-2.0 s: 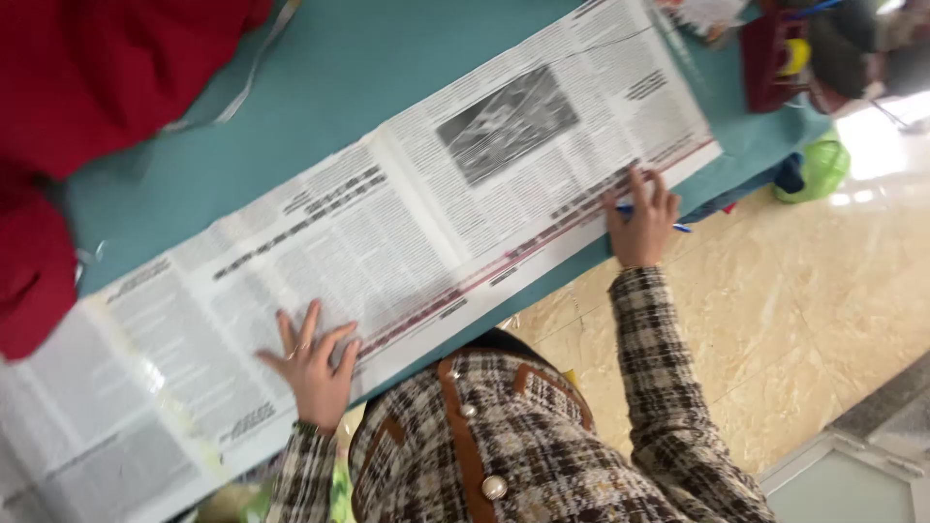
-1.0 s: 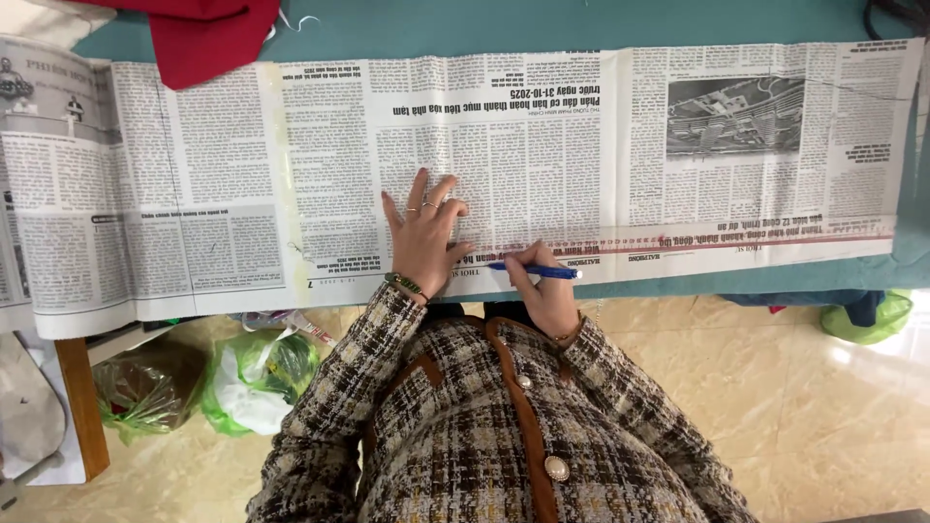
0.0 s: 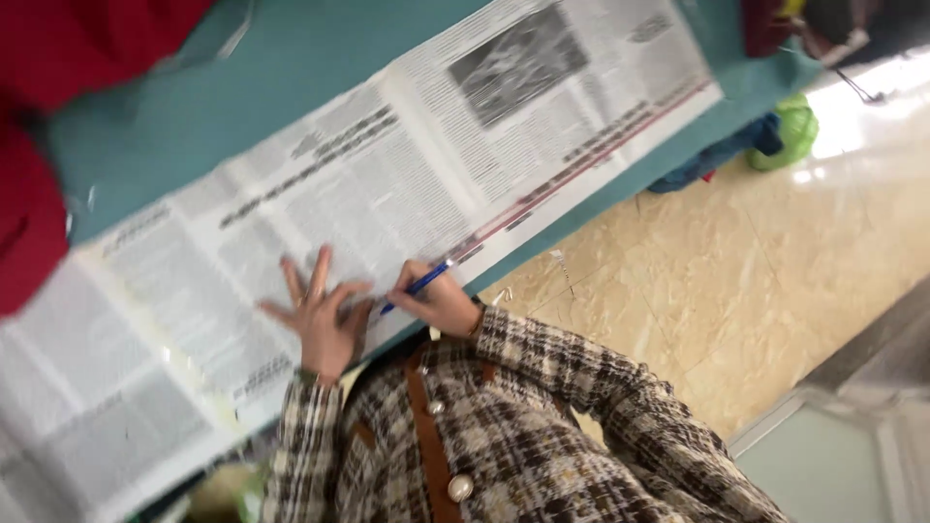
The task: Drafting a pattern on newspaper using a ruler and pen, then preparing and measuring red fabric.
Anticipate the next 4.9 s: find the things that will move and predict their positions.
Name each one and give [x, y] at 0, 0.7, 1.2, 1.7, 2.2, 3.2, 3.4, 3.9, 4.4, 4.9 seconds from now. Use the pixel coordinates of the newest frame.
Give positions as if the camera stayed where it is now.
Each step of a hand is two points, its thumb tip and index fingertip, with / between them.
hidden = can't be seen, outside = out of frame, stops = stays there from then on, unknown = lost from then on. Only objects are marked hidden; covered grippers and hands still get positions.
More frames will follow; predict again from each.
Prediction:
blue ballpoint pen: [417, 286] [422, 285] [438, 269] [449, 242] [518, 83] [538, 49] [534, 56] [367, 153] [339, 165] [348, 179]
clear plastic ruler with red markings: [541, 195] [502, 214] [462, 236] [516, 182] [481, 99] [483, 76] [480, 80] [481, 70] stops
left hand: [367, 301]/[366, 290] [363, 291]/[323, 257] [277, 320]/[215, 302] [399, 283]/[370, 258] [336, 205]/[293, 189] [320, 188]/[290, 172] [318, 189]/[288, 171] [314, 174]/[295, 167] [282, 125]/[273, 142] [290, 128]/[294, 144]
right hand: [390, 296]/[398, 292] [391, 293]/[403, 297] [415, 267]/[407, 264] [437, 251]/[437, 237] [488, 102]/[513, 76] [506, 69]/[529, 44] [506, 77]/[524, 46] [346, 163]/[331, 159] [313, 173]/[313, 173] [327, 187]/[332, 196]

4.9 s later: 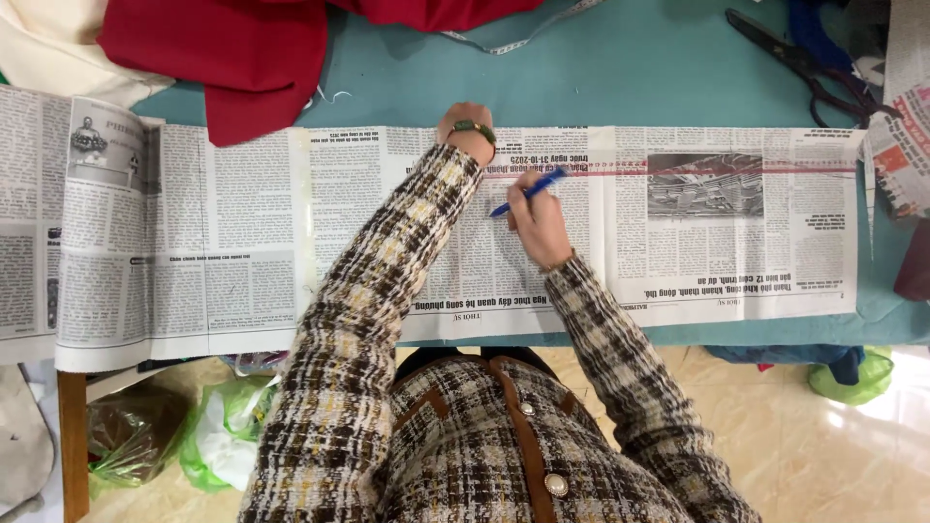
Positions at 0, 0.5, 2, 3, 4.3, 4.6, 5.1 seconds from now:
blue ballpoint pen: [529, 192] [619, 267] [464, 421] [474, 171] [511, 326] [475, 394] [564, 391]
clear plastic ruler with red markings: [666, 167] [694, 176] [450, 270] [444, 301] [447, 298] [457, 284] [558, 208]
left hand: [479, 124]/[474, 137] [533, 222]/[541, 208] [451, 259]/[446, 197] [443, 264]/[444, 198] [443, 263]/[444, 197] [452, 262]/[445, 194] [554, 336]/[564, 326]
right hand: [510, 189]/[507, 197] [602, 261]/[607, 239] [453, 412]/[451, 395] [465, 167]/[469, 155] [490, 325]/[488, 322] [457, 394]/[457, 384] [547, 378]/[546, 367]

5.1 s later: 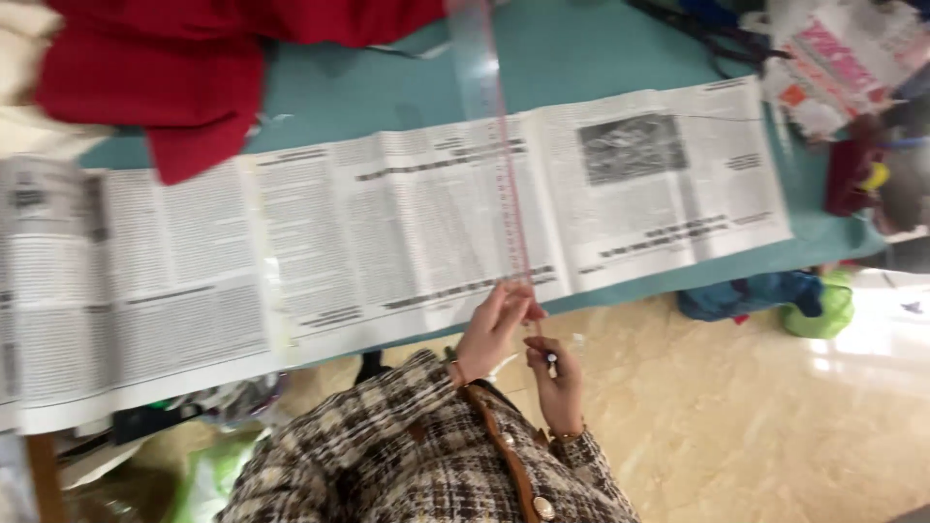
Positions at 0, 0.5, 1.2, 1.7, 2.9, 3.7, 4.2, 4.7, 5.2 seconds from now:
blue ballpoint pen: [551, 362] [597, 347] [533, 295] [553, 215] [479, 228] [438, 172] [430, 170] [481, 166] [549, 284]
clear plastic ruler with red markings: [509, 189] [433, 185] [428, 302] [425, 316] [426, 316] [430, 311] [427, 311] [426, 311] [340, 321]
left hand: [527, 305]/[536, 295] [498, 271]/[515, 272] [430, 427]/[408, 405] [461, 417]/[446, 398] [456, 417]/[441, 399] [457, 419]/[441, 400] [456, 423]/[435, 399] [448, 427]/[421, 407] [314, 340]/[326, 314]
right hand: [532, 353]/[530, 342] [584, 347]/[578, 335] [519, 290]/[511, 292] [541, 220]/[528, 220] [478, 232]/[468, 232] [444, 168]/[428, 167] [433, 168]/[421, 166] [472, 170]/[464, 169] [512, 322]/[492, 270]

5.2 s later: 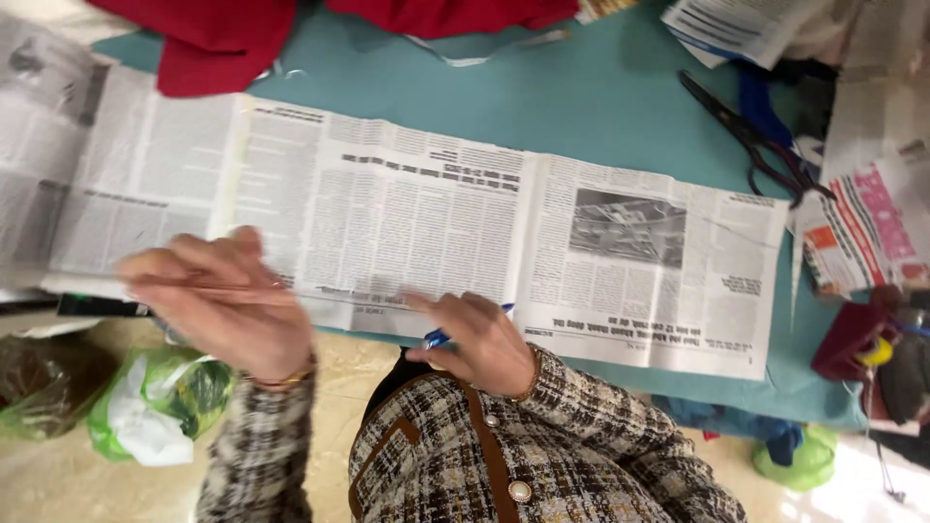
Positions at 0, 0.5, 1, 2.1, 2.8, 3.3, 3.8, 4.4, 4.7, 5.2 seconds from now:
blue ballpoint pen: [458, 328] [656, 276] [652, 250] [658, 241] [716, 217] [661, 212] [629, 93] outside outside outside
clear plastic ruler with red markings: [211, 285] [462, 222] [507, 216] [506, 209] [533, 172] [554, 182] [534, 155] stops
red fabric: [254, 29] [254, 29] [254, 29] [254, 29] [254, 29] [254, 29] [254, 29] outside outside outside
left hand: [142, 295]/[178, 273] [350, 208]/[358, 207] [350, 208]/[333, 207] [347, 215]/[340, 201] [395, 153]/[383, 142] [423, 209]/[380, 161] [448, 133]/[449, 89] [489, 20]/outside outside outside
right hand: [408, 351]/[404, 293] [608, 267]/[617, 238] [629, 256]/[640, 225] [634, 247]/[644, 223] [702, 208]/[701, 206] [612, 217]/[620, 195] [593, 73]/[600, 47] outside outside outside

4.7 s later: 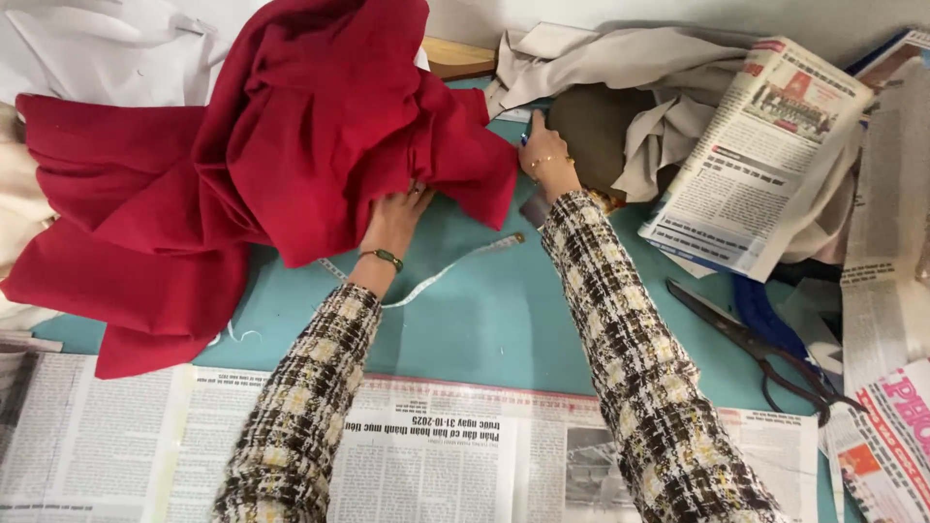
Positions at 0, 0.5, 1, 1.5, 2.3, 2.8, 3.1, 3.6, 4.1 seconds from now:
blue ballpoint pen: [529, 134] [523, 145] [558, 158] [569, 186] [540, 256] [498, 236] [520, 226] [476, 238] hidden
long steel ruler: [511, 115] [509, 148] [502, 145] [445, 173] [433, 247] [385, 237] [375, 232] [336, 238] [678, 68]
red fabric: [276, 160] [259, 145] [243, 143] [220, 157] [218, 144] [210, 152] [203, 183] stops
white measuring tape: [421, 286] [421, 286] [421, 286] [421, 286] [421, 286] [421, 286] [421, 286] [421, 286] [168, 262]
left hand: [408, 210]/[433, 190] [411, 150]/[428, 145] [397, 137]/[414, 120] [371, 113]/[391, 103] [352, 110]/[376, 101] [367, 147]/[387, 124] [362, 262]/[333, 191] [270, 216]/[262, 234] [5, 221]/outside
right hand: [518, 141]/[538, 112] [504, 161]/[527, 137] [500, 160]/[527, 134] [521, 190]/[525, 165] [492, 247]/[469, 251] [434, 256]/[411, 235] [442, 246]/[425, 217] [476, 254]/[457, 229] [565, 184]/[557, 180]

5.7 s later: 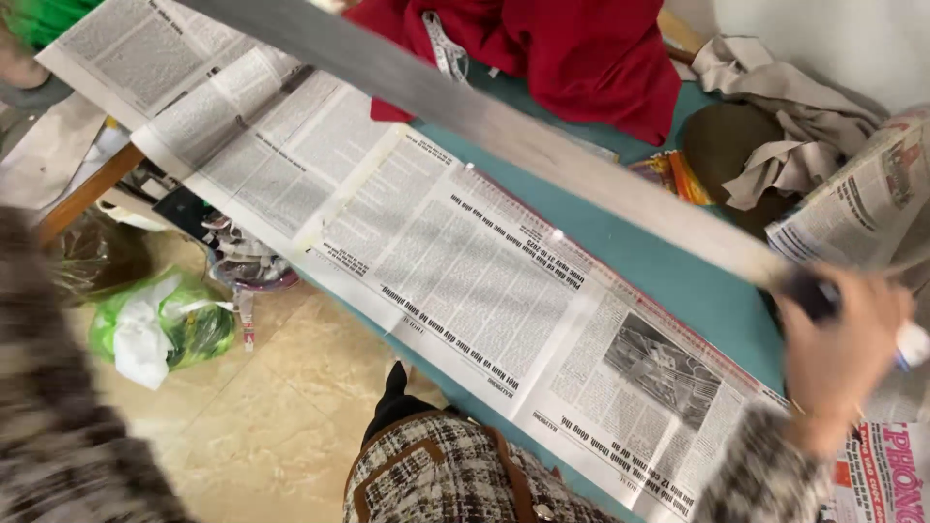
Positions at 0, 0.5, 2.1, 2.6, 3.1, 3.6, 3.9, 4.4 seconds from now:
blue ballpoint pen: [879, 327] [805, 457] [762, 439] [623, 251] [341, 86] [405, 129] [523, 207] [652, 299]
long steel ruler: [487, 123] [557, 284] [527, 267] [544, 262] [520, 240] [534, 259] [538, 260] [544, 269]
right hand: [769, 296]/[805, 270] [772, 443]/[796, 435] [719, 390]/[744, 385] [645, 252]/[628, 237] [347, 81]/[340, 76] [401, 121]/[408, 126] [527, 204]/[530, 205] [663, 297]/[661, 294]

